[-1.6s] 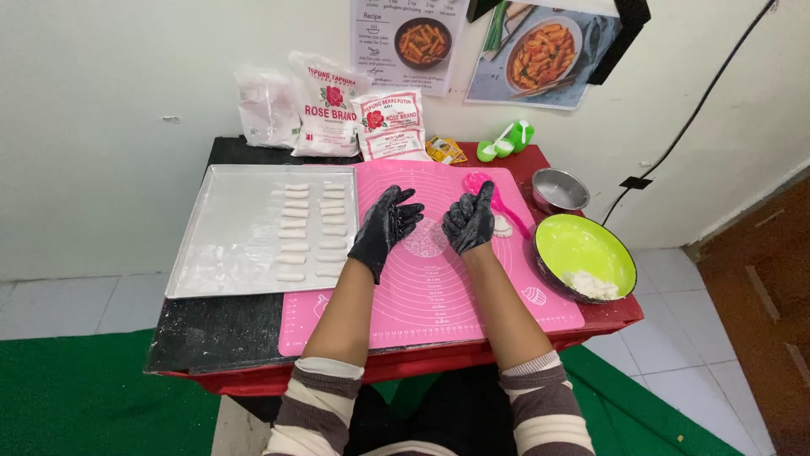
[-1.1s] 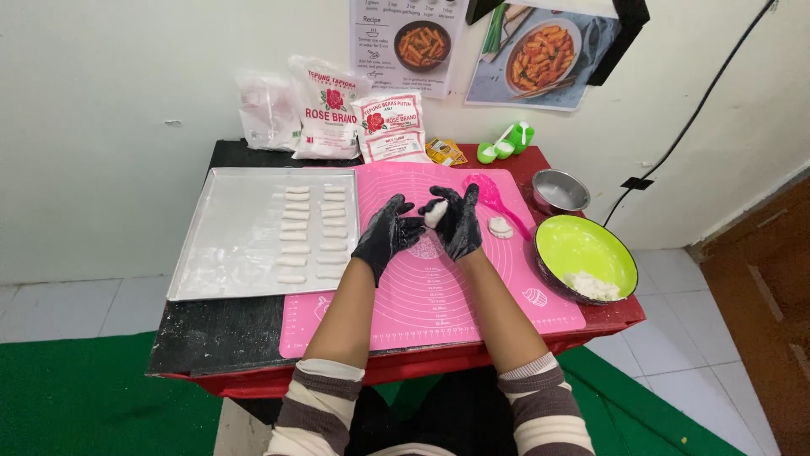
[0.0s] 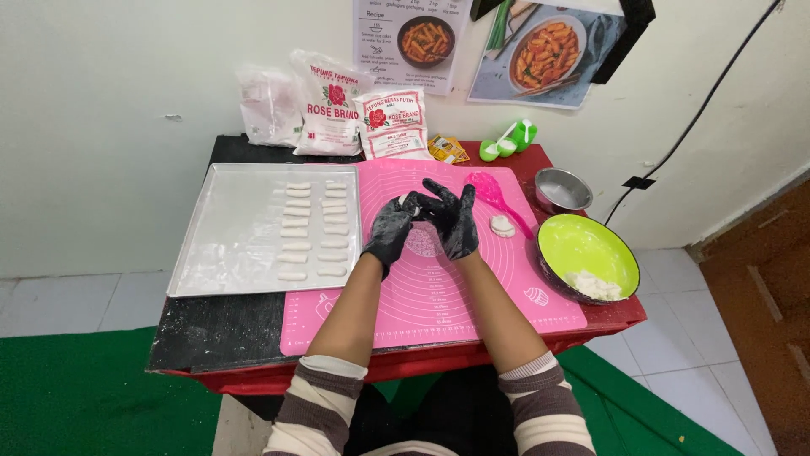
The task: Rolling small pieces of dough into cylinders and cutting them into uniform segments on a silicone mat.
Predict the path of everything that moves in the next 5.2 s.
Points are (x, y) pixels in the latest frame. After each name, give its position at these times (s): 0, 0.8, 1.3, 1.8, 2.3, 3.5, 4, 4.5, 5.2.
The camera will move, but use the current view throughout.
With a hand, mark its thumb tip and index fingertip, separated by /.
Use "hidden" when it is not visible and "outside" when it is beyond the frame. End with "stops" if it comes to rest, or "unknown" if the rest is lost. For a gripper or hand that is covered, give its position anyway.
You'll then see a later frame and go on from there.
left hand: (423, 197)/(419, 201) (395, 185)/(409, 190) (417, 188)/(419, 193) (407, 183)/(419, 189) (394, 182)/(419, 190) (402, 182)/(407, 178) (403, 189)/(411, 181) (400, 184)/(416, 183) (430, 201)/(422, 186)
right hand: (473, 185)/(424, 178) (486, 183)/(444, 169) (470, 182)/(427, 175) (419, 229)/(421, 219) (433, 195)/(431, 186) (421, 208)/(433, 175) (434, 196)/(433, 177) (427, 196)/(427, 192) (443, 193)/(430, 190)

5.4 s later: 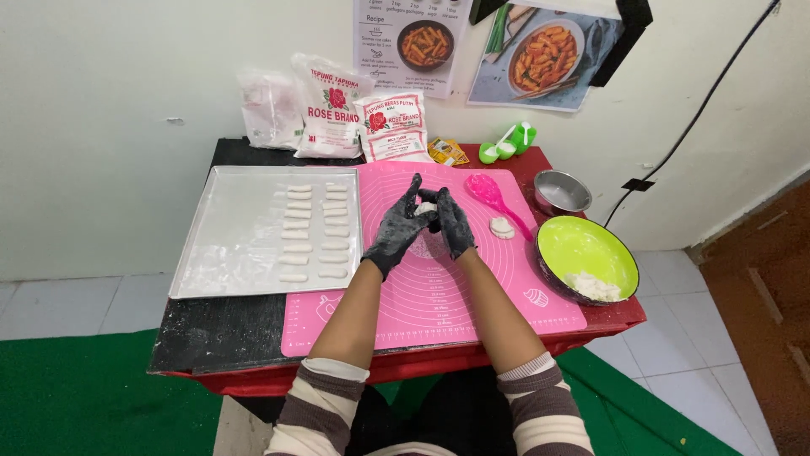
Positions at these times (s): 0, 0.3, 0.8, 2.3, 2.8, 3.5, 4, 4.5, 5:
white dough piece: (425, 209) (429, 216) (449, 218) (452, 221) (426, 227) (426, 227) (424, 225) (415, 223) (417, 228)
left hand: (432, 209)/(417, 176) (419, 207)/(402, 185) (413, 195)/(414, 184) (379, 178)/(383, 170) (366, 183)/(381, 171) (403, 217)/(411, 197) (332, 192)/(331, 164) (313, 183)/(313, 172) (302, 187)/(305, 163)
right hand: (441, 190)/(424, 189) (436, 189)/(429, 201) (454, 187)/(441, 206) (459, 187)/(446, 208) (450, 234)/(457, 236) (476, 244)/(470, 224) (425, 234)/(421, 220) (424, 236)/(417, 216) (429, 208)/(416, 203)

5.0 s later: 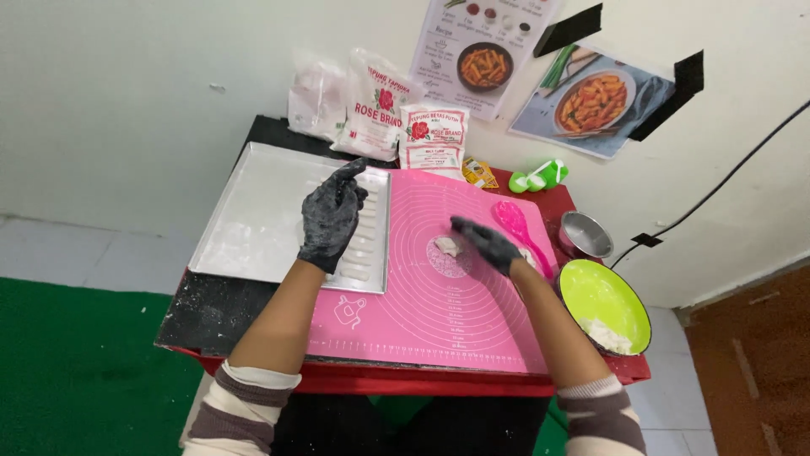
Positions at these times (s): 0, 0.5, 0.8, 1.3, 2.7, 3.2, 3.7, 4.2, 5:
right hand: (464, 229)/(449, 221) (409, 238)/(426, 215) (415, 325)/(412, 279) (409, 228)/(416, 204) (412, 266)/(425, 233) (413, 197)/(425, 179) (426, 320)/(429, 271) (423, 308)/(432, 269) (416, 200)/(434, 188)

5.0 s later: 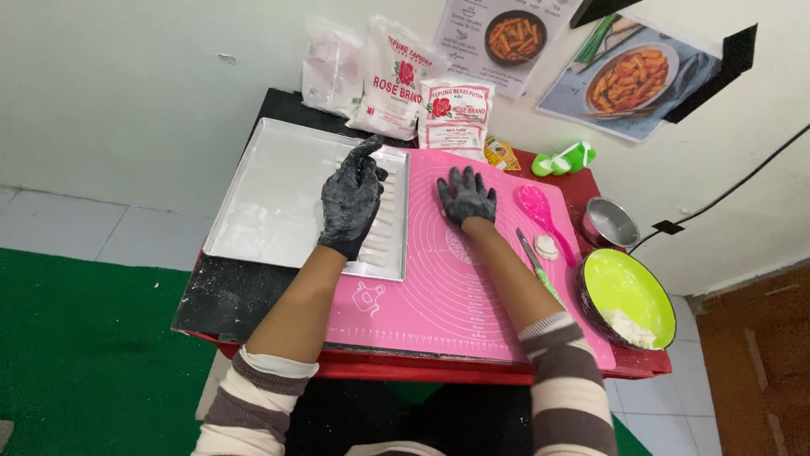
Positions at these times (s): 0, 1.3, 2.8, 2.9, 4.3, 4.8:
white dough piece: hidden hidden hidden (447, 225) hidden (462, 233)
left hand: (370, 163)/(380, 149) (369, 162)/(380, 143) (376, 167)/(388, 149) (376, 167)/(386, 151) (389, 173)/(394, 152) (390, 173)/(390, 158)
right hand: (436, 181)/(454, 168) (437, 203)/(454, 177) (430, 210)/(442, 183) (426, 184)/(445, 162) (438, 244)/(444, 216) (419, 190)/(442, 167)

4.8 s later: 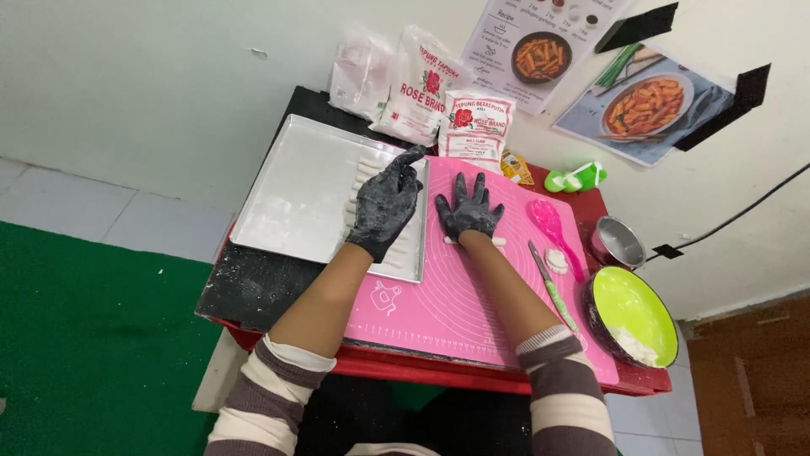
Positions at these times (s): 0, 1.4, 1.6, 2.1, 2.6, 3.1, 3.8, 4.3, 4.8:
white dough piece: (475, 241) (473, 239) (471, 256) (478, 277) (470, 237) (483, 273) (477, 272) (480, 248) (496, 281)
right hand: (436, 196)/(459, 175) (432, 200)/(454, 181) (446, 225)/(466, 203) (463, 270)/(483, 239) (433, 194)/(453, 176) (471, 258)/(489, 231) (452, 250)/(470, 221) (441, 206)/(462, 191) (512, 256)/(520, 229)

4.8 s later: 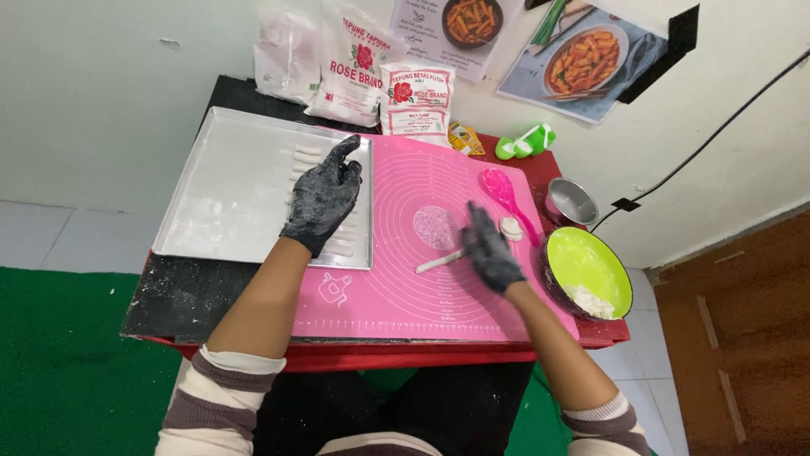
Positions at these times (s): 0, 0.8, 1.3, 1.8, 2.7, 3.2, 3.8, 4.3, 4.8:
green-handled knife: (506, 254) (505, 252) (515, 258) (501, 266) (492, 269) (490, 270) (522, 263) (514, 265) (472, 280)
short white dough segment: hidden hidden hidden hidden hidden (482, 242) (523, 239) (520, 250) (520, 250)
right hand: (461, 231)/(467, 202) (503, 268)/(510, 244) (510, 272)/(520, 270) (500, 286)/(505, 270) (495, 289)/(497, 273) (492, 292)/(494, 273) (501, 286)/(511, 272) (510, 283)/(519, 269) (472, 303)/(475, 283)

